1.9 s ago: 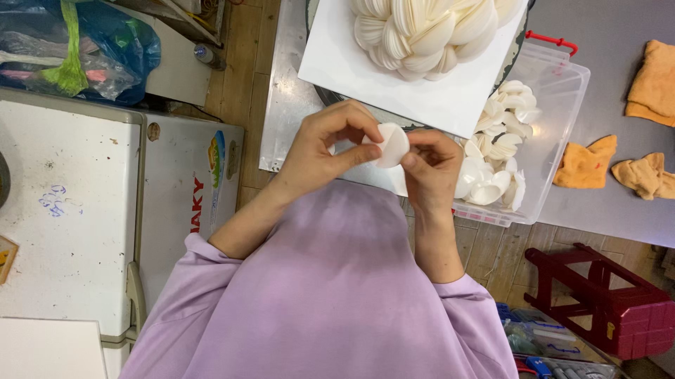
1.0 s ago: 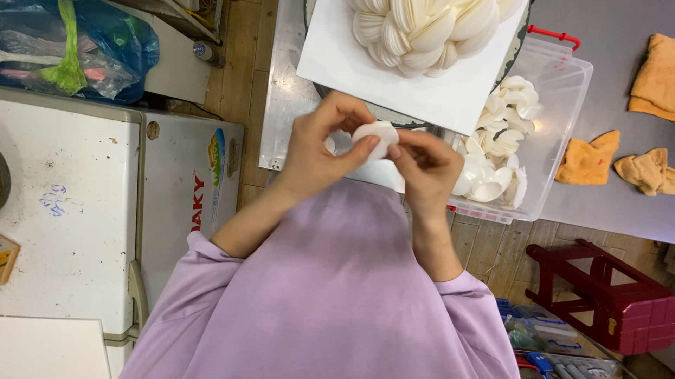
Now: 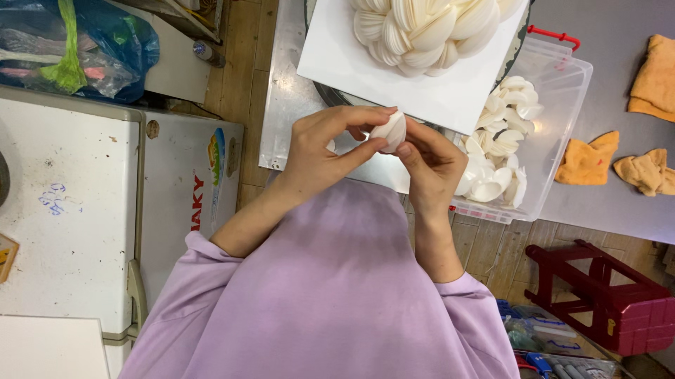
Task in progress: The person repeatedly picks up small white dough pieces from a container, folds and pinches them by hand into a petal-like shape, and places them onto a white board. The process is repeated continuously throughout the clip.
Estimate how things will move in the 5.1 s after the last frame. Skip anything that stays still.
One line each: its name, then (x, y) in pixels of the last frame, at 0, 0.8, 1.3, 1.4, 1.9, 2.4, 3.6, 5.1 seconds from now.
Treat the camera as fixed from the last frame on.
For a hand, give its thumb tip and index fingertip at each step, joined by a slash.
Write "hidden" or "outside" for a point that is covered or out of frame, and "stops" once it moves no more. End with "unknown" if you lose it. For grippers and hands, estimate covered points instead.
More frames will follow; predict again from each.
stack of white petal pieces: (390, 132) (353, 123) (377, 122) (375, 136) (387, 156) (382, 144) (465, 86) (437, 51)
white square board with petal-covered cake: (423, 34) (423, 34) (423, 34) (423, 34) (423, 34) (423, 34) (412, 40) (408, 36)
round dark-rimmed turntable: (333, 96) (333, 96) (333, 96) (333, 96) (333, 96) (333, 96) (384, 126) (358, 113)
left hand: (384, 139)/(384, 116) (358, 116)/(360, 107) (374, 159)/(385, 100) (387, 157)/(401, 114) (375, 189)/(392, 143) (378, 172)/(387, 121) (359, 127)/(363, 99) (343, 83)/(341, 76)
right hand: (401, 144)/(406, 119) (363, 154)/(370, 129) (380, 143)/(387, 119) (386, 145)/(386, 117) (400, 166)/(385, 139) (377, 170)/(413, 115) (446, 97)/(490, 73) (425, 74)/(462, 57)

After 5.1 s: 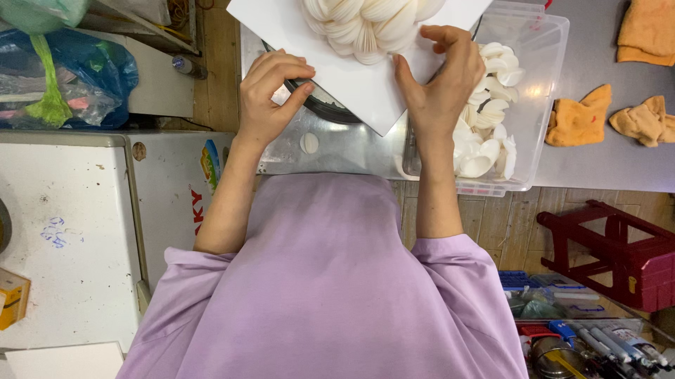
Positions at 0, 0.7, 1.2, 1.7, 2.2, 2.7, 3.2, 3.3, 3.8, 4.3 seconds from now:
stack of white petal pieces: (402, 32) (406, 29) (403, 25) (408, 16) stops
stack of white petal pieces: hidden hidden hidden hidden hidden hidden (404, 129) (391, 128) (364, 112) (369, 111)
round dark-rimmed turntable: (332, 108) (338, 109) (338, 109) (343, 109) (370, 105) (375, 104) (284, 80) stops
left hand: (314, 82)/(311, 76) (319, 86)/(316, 81) (320, 86)/(316, 82) (322, 86)/(318, 83) (347, 110)/(346, 105) (347, 115)/(348, 106) (397, 150)/(401, 110) (383, 147)/(388, 109) (359, 115)/(362, 94) (363, 120)/(356, 103)
right hand: (393, 58)/(425, 33) (395, 52)/(432, 29) (397, 48)/(440, 9) (420, 60)/(445, 27) (474, 115)/(480, 103) (480, 105)/(485, 102) (410, 139)/(419, 116) (393, 143)/(403, 115) (371, 129)/(374, 114) (380, 114)/(381, 104)

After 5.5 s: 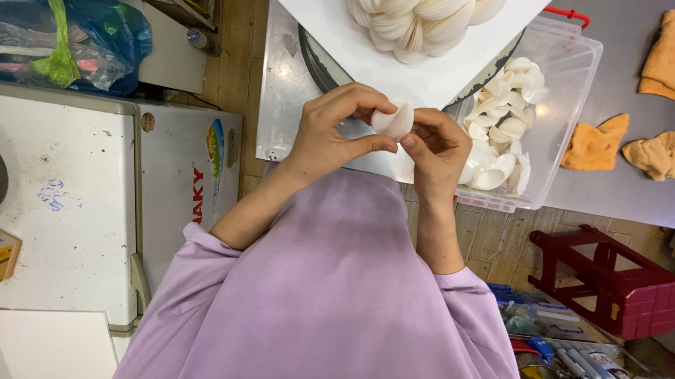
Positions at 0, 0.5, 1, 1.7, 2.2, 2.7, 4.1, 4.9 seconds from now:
left hand: (397, 146)/(392, 109) (382, 123)/(369, 98) (396, 154)/(384, 112) (387, 130)/(376, 114) (396, 151)/(388, 119) (386, 139)/(390, 117) (389, 139)/(383, 118) (395, 162)/(387, 125)
right hand: (404, 135)/(409, 114) (407, 130)/(402, 120) (397, 140)/(409, 114) (410, 133)/(404, 124) (402, 143)/(411, 111) (411, 142)/(413, 114) (395, 142)/(409, 115) (403, 150)/(409, 119)

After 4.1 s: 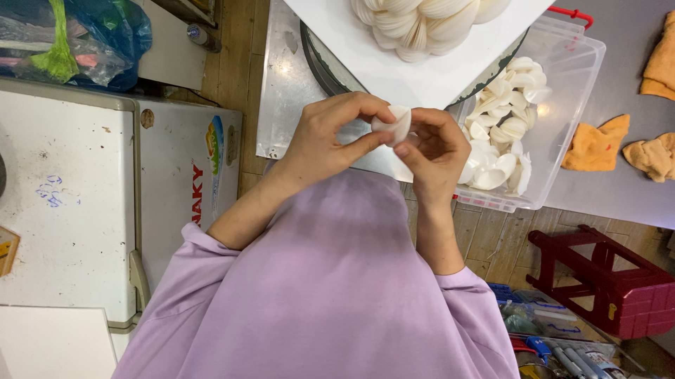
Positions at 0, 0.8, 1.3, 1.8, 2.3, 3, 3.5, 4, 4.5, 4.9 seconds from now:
stack of white petal pieces: (392, 124) (391, 131) (387, 126) (391, 131) (398, 142) (396, 132) (386, 147) (393, 157) (390, 158) (394, 153)
left hand: (391, 139)/(385, 118) (396, 162)/(389, 124) (384, 125)/(388, 102) (396, 154)/(404, 110) (395, 169)/(412, 124) (386, 161)/(397, 114) (369, 161)/(387, 119) (373, 171)/(387, 138) (378, 181)/(398, 121) (376, 167)/(394, 132)
right hand: (397, 142)/(411, 115) (405, 150)/(411, 118) (400, 133)/(402, 125) (397, 141)/(405, 126) (403, 151)/(412, 126) (380, 164)/(426, 114) (379, 155)/(411, 130) (364, 180)/(414, 147) (366, 169)/(430, 153) (373, 179)/(455, 129)

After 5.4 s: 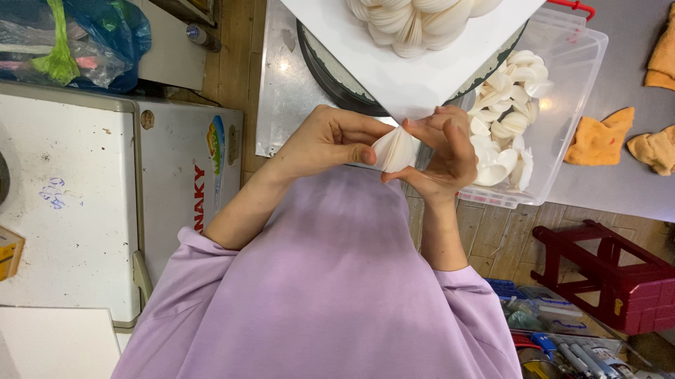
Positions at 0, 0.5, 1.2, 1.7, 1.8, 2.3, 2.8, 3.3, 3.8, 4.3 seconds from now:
stack of white petal pieces: (395, 149) (405, 126) (466, 121) (528, 41) (523, 39) (519, 33) (499, 36) (464, 30) stops
stack of white petal pieces: hidden hidden hidden hidden hidden hidden hidden hidden (503, 103) (446, 142)
white square board with petal-covered cake: (418, 17) (418, 17) (418, 17) (418, 17) (418, 17) (418, 17) (418, 17) (426, 3) outside (420, 10)
round dark-rimmed turntable: (325, 68) (325, 68) (325, 68) (325, 68) (325, 68) (325, 68) (325, 68) (407, 121) (415, 112) (343, 91)
left hand: (375, 156)/(393, 129) (388, 137)/(393, 103) (404, 125)/(410, 95) (396, 103)/(397, 90) (397, 103)/(399, 90) (406, 106)/(408, 94) (405, 116)/(411, 99) (395, 141)/(403, 123) (388, 134)/(393, 120) (421, 155)/(432, 118)
right hand: (380, 181)/(448, 119) (385, 142)/(414, 116) (420, 129)/(456, 105) (455, 56)/(506, 29) (451, 56)/(499, 27) (451, 44)/(497, 20) (445, 52)/(490, 19) (473, 123)/(511, 96) (488, 108)/(517, 93) (421, 160)/(477, 90)

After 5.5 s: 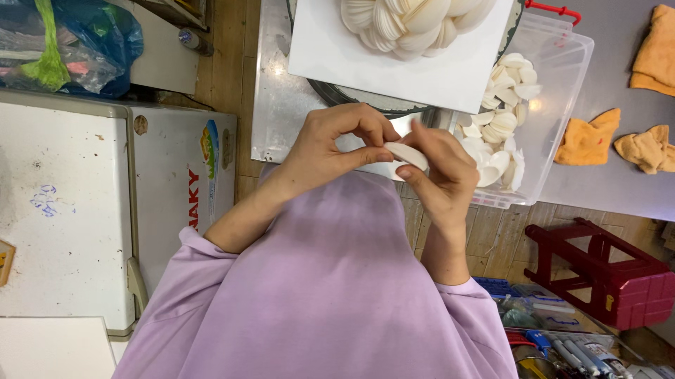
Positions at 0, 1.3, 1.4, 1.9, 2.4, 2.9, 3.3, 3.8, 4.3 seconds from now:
stack of white petal pieces: (406, 155) (400, 133) (397, 135) (400, 140) (400, 169) (395, 158) (389, 150) (380, 136) (382, 135)
left hand: (393, 155)/(380, 145) (389, 147)/(391, 114) (389, 145)/(392, 108) (387, 148)/(378, 105) (384, 203)/(408, 147) (387, 189)/(396, 151) (381, 181)/(386, 145) (377, 130)/(379, 111) (378, 139)/(372, 110)
right hand: (395, 167)/(413, 124) (415, 139)/(415, 142) (412, 143)/(411, 146) (419, 153)/(414, 153) (402, 156)/(395, 151) (417, 161)/(394, 147) (406, 158)/(393, 139) (384, 148)/(387, 126) (398, 137)/(399, 125)

